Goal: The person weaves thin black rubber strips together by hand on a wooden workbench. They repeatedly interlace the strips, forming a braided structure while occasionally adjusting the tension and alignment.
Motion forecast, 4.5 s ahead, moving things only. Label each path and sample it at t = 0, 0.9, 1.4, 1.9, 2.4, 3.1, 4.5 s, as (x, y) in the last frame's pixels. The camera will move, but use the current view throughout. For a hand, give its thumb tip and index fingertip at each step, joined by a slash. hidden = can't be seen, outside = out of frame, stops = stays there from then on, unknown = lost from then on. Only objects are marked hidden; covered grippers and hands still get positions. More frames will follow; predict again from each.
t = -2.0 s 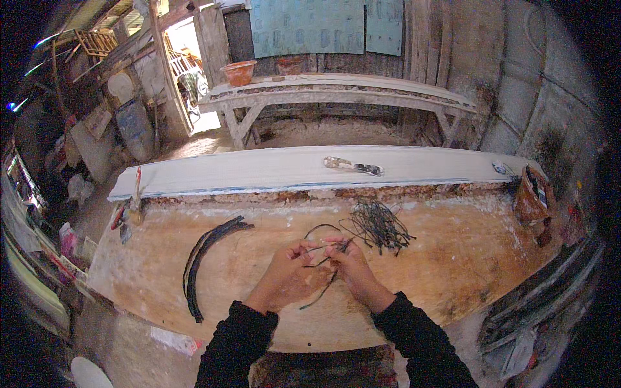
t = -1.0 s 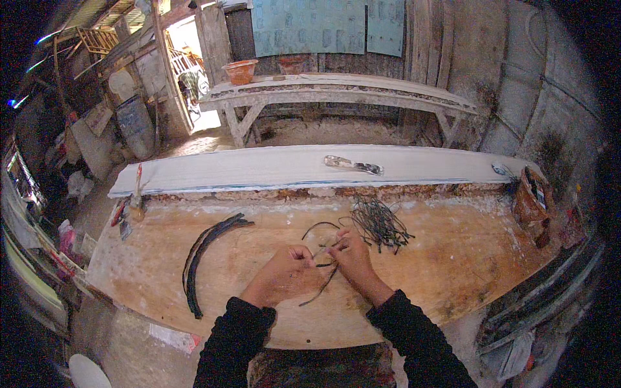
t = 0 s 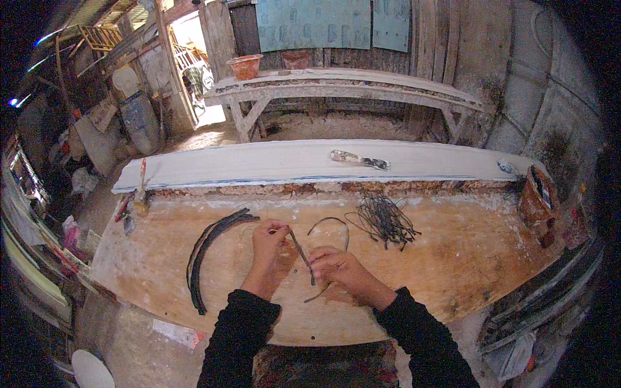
thin black rubber strip loop: (301, 252) (349, 247) (309, 240) (307, 253) (346, 251) (314, 235) (339, 246)
left hand: (288, 229)/(286, 229) (335, 271)/(334, 268) (288, 229)/(285, 229) (300, 232)/(299, 232) (334, 271)/(333, 269) (292, 229)/(291, 230) (327, 263)/(319, 264)
right hand: (316, 278)/(310, 273) (361, 226)/(361, 218) (328, 254)/(329, 249) (316, 279)/(317, 272) (356, 230)/(360, 230) (336, 244)/(340, 242) (356, 227)/(356, 224)

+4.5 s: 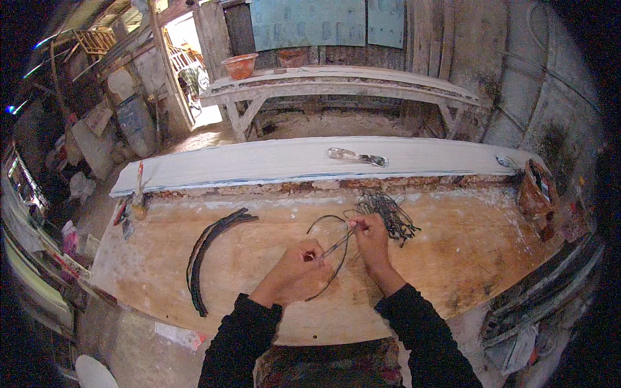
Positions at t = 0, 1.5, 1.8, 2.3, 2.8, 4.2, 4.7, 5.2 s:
thin black rubber strip loop: (337, 244) (301, 261) (324, 234) (340, 246) (296, 261) (301, 251) (308, 248) (348, 247)
left hand: (325, 261)/(317, 263) (291, 233)/(292, 232) (311, 246)/(309, 244) (332, 266)/(321, 266) (293, 233)/(292, 234) (293, 230)/(290, 229) (298, 234)/(295, 235) (342, 273)/(337, 270)
right hand: (353, 224)/(353, 221) (310, 288)/(306, 283) (333, 248)/(336, 248) (348, 225)/(352, 225) (305, 285)/(303, 281) (315, 274)/(316, 271) (318, 268)/(324, 265) (356, 224)/(359, 223)

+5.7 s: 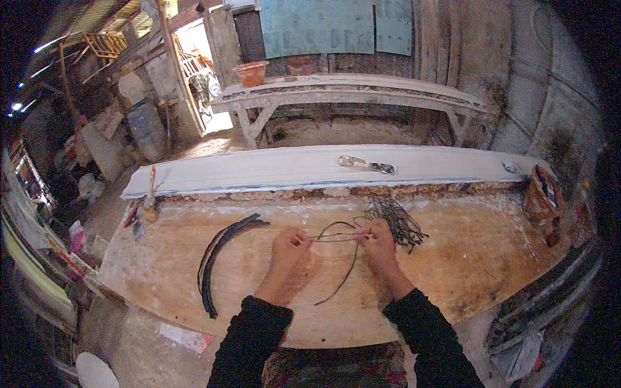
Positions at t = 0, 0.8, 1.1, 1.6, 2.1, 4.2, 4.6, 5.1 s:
thin black rubber strip loop: (333, 238) (329, 242) (356, 250) (337, 236) (318, 264) (314, 262) (327, 250) (357, 254)
left hand: (312, 243)/(308, 243) (312, 243)/(310, 244) (353, 276)/(347, 277) (313, 245)/(312, 246) (310, 241)/(309, 242) (307, 240)/(306, 241) (321, 250)/(318, 248) (357, 283)/(355, 281)
right hand: (356, 239)/(358, 236) (342, 251)/(346, 250) (365, 231)/(370, 231) (362, 234)/(363, 230) (326, 287)/(326, 285) (317, 285)/(314, 280) (331, 265)/(333, 263) (362, 237)/(362, 235)

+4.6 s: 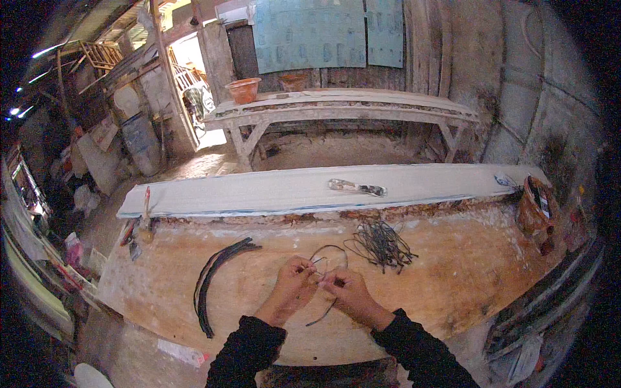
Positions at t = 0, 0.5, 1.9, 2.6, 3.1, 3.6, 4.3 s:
thin black rubber strip loop: (319, 271) (348, 274) (306, 281) (348, 273) (348, 271) (308, 267) (310, 283)
left hand: (313, 270)/(311, 268) (349, 303)/(346, 300) (304, 258)/(301, 260) (340, 294)/(340, 294) (346, 299)/(345, 298) (296, 255)/(295, 257) (304, 259)/(300, 259)
right hand: (323, 286)/(324, 284) (353, 257)/(354, 256) (314, 309)/(312, 306) (353, 254)/(357, 255) (351, 252)/(354, 250) (325, 285)/(324, 280) (314, 304)/(312, 301)

